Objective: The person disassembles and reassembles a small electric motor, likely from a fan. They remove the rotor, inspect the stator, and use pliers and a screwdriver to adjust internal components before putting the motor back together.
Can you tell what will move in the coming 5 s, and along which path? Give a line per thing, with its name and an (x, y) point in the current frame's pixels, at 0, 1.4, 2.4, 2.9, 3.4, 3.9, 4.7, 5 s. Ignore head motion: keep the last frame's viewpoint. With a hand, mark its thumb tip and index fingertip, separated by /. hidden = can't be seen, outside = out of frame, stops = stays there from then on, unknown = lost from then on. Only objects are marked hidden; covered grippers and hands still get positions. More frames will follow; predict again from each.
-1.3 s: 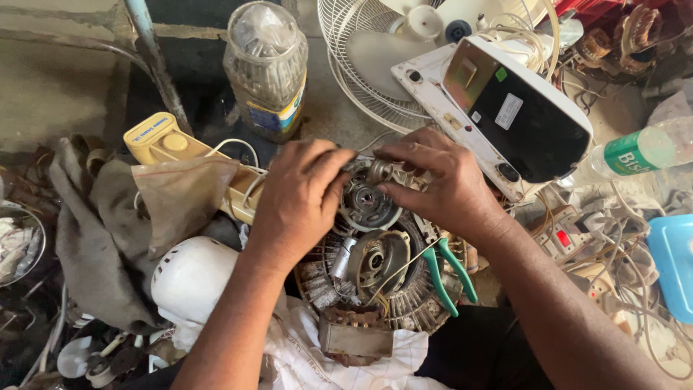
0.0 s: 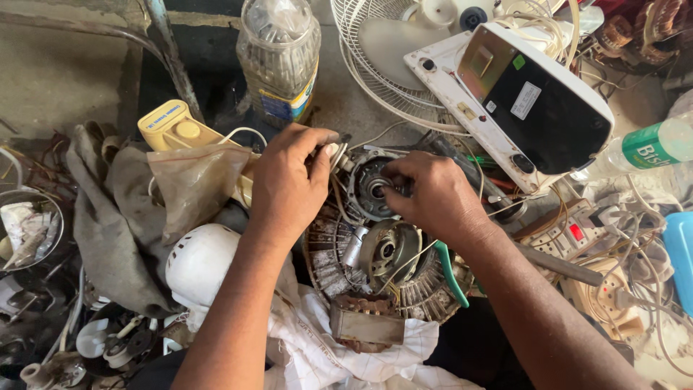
small metal bearing: (378, 190) (415, 162) hidden hidden hidden hidden hidden hidden
dark grey round motor end housing: (377, 188) (382, 189) (358, 169) (349, 165) (353, 167) (363, 180) (373, 184) (375, 184)
left hand: (330, 145)/(329, 137) (365, 195)/(369, 178) (351, 192)/(345, 177) (340, 183)/(334, 173) (347, 178)/(341, 169) (347, 158)/(340, 150) (368, 197)/(364, 174) (370, 192)/(364, 173)
right hand: (388, 197)/(387, 173) (432, 165)/(433, 154) outside outside outside (686, 328)/(620, 314) (622, 291)/(581, 289) (603, 286)/(567, 281)

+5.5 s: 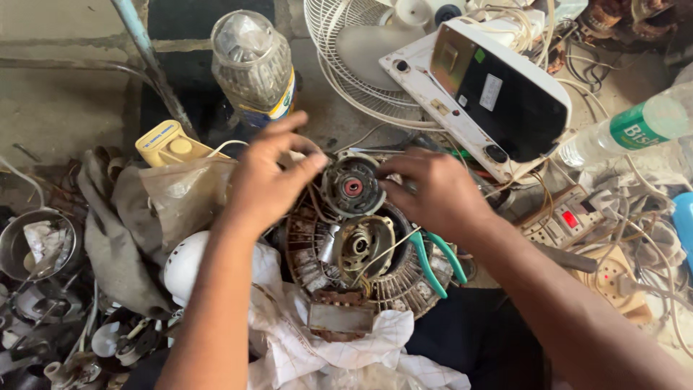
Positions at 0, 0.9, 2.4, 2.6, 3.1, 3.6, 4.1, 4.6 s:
small metal bearing: hidden (357, 187) hidden hidden hidden hidden (408, 143) (398, 147)
left hand: (320, 162)/(313, 156) (299, 151)/(290, 144) (337, 191)/(342, 177) (352, 200)/(345, 183) (353, 199)/(350, 178) (349, 201)/(348, 179) (356, 200)/(352, 179) (357, 201)/(352, 175)
right hand: (380, 187)/(379, 171) (359, 191)/(362, 181) (368, 181)/(376, 171) (368, 182)/(376, 171) (376, 193)/(365, 177) (376, 203)/(359, 190) (401, 154)/(395, 126) (388, 163)/(399, 126)

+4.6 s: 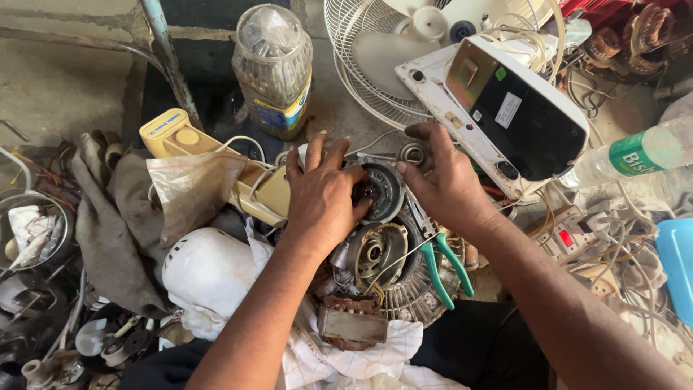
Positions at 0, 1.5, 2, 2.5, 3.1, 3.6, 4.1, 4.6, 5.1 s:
small metal bearing: (413, 156) hidden (379, 193) (418, 161) (414, 165) (408, 170) (404, 171) (379, 193) (397, 187)
left hand: (366, 207)/(363, 181) (334, 173)/(333, 157) (335, 174)/(335, 157) (358, 182)/(357, 166) (371, 190)/(361, 187) (373, 210)/(358, 190) (366, 206)/(361, 187) stops
right hand: (401, 172)/(415, 136) (385, 198)/(382, 160) (382, 212)/(373, 174) (415, 180)/(418, 148) (412, 183)/(417, 151) (402, 193)/(407, 159) (398, 192)/(403, 154) (381, 211)/(371, 177) (393, 203)/(388, 168)

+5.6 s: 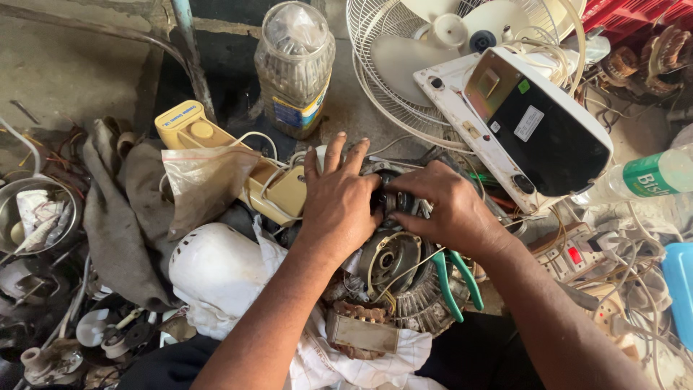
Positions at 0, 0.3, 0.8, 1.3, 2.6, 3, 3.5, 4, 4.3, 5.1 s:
small metal bearing: (393, 202) (396, 201) (392, 198) (387, 203) (377, 195) (374, 196) (380, 196) (383, 201) (384, 202) (374, 199)
dark grey round motor end housing: (387, 197) (388, 196) (387, 197) (386, 196) (372, 188) (377, 191) (382, 194) (382, 196) (381, 198) (376, 196)
left hand: (375, 213)/(374, 190) (374, 212)/(372, 190) (377, 212)/(372, 190) (370, 216)/(370, 195) (365, 206)/(361, 190) (364, 209)/(362, 197) (361, 185)/(360, 137) (365, 200)/(355, 152) (367, 201)/(355, 151) (356, 201)/(344, 148)
right hand: (397, 218)/(388, 182) (400, 218)/(392, 183) (399, 214)/(391, 181) (393, 221)/(392, 190) (384, 214)/(383, 193) (385, 209)/(379, 179) (393, 217)/(389, 189) (391, 219)/(389, 193) (394, 220)/(389, 195) (425, 198)/(421, 179)

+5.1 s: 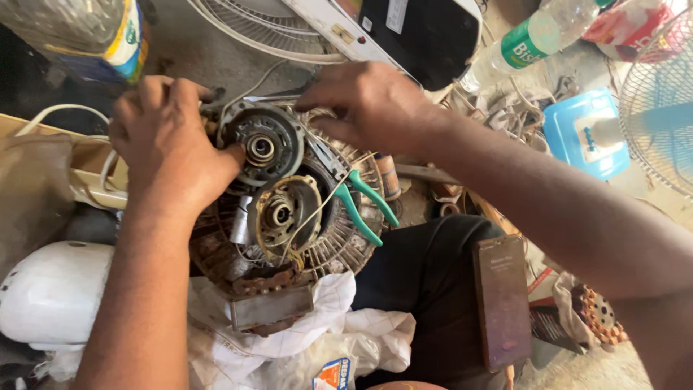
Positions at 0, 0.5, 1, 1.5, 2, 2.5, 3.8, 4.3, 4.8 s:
left hand: (240, 156)/(198, 95) (231, 156)/(197, 94) (249, 150)/(213, 96) (250, 151)/(212, 97) (250, 154)/(213, 96) (251, 148)/(214, 95) stops
right hand: (311, 130)/(299, 109) (283, 161)/(266, 140) (291, 159)/(270, 134) (303, 165)/(279, 148) (299, 162)/(272, 142) (291, 167)/(275, 129) (279, 165)/(267, 137) (279, 164)/(271, 144) (289, 168)/(268, 130)

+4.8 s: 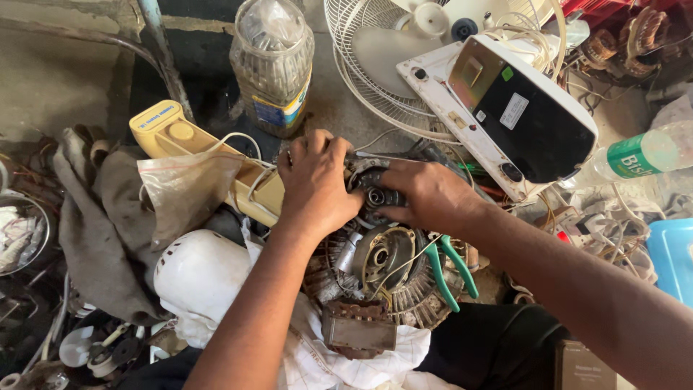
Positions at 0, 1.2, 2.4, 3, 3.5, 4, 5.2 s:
left hand: (359, 195)/(346, 147) (354, 208)/(297, 165) (365, 246)/(356, 227) (355, 203)/(336, 199) (357, 205)/(342, 206) (361, 199)/(336, 199) (361, 194)/(325, 203)
right hand: (385, 218)/(377, 183) (380, 218)/(378, 163) (381, 210)/(390, 153) (382, 214)/(376, 182) (382, 209)/(378, 181) (381, 206)/(375, 179) (358, 193)/(365, 147)

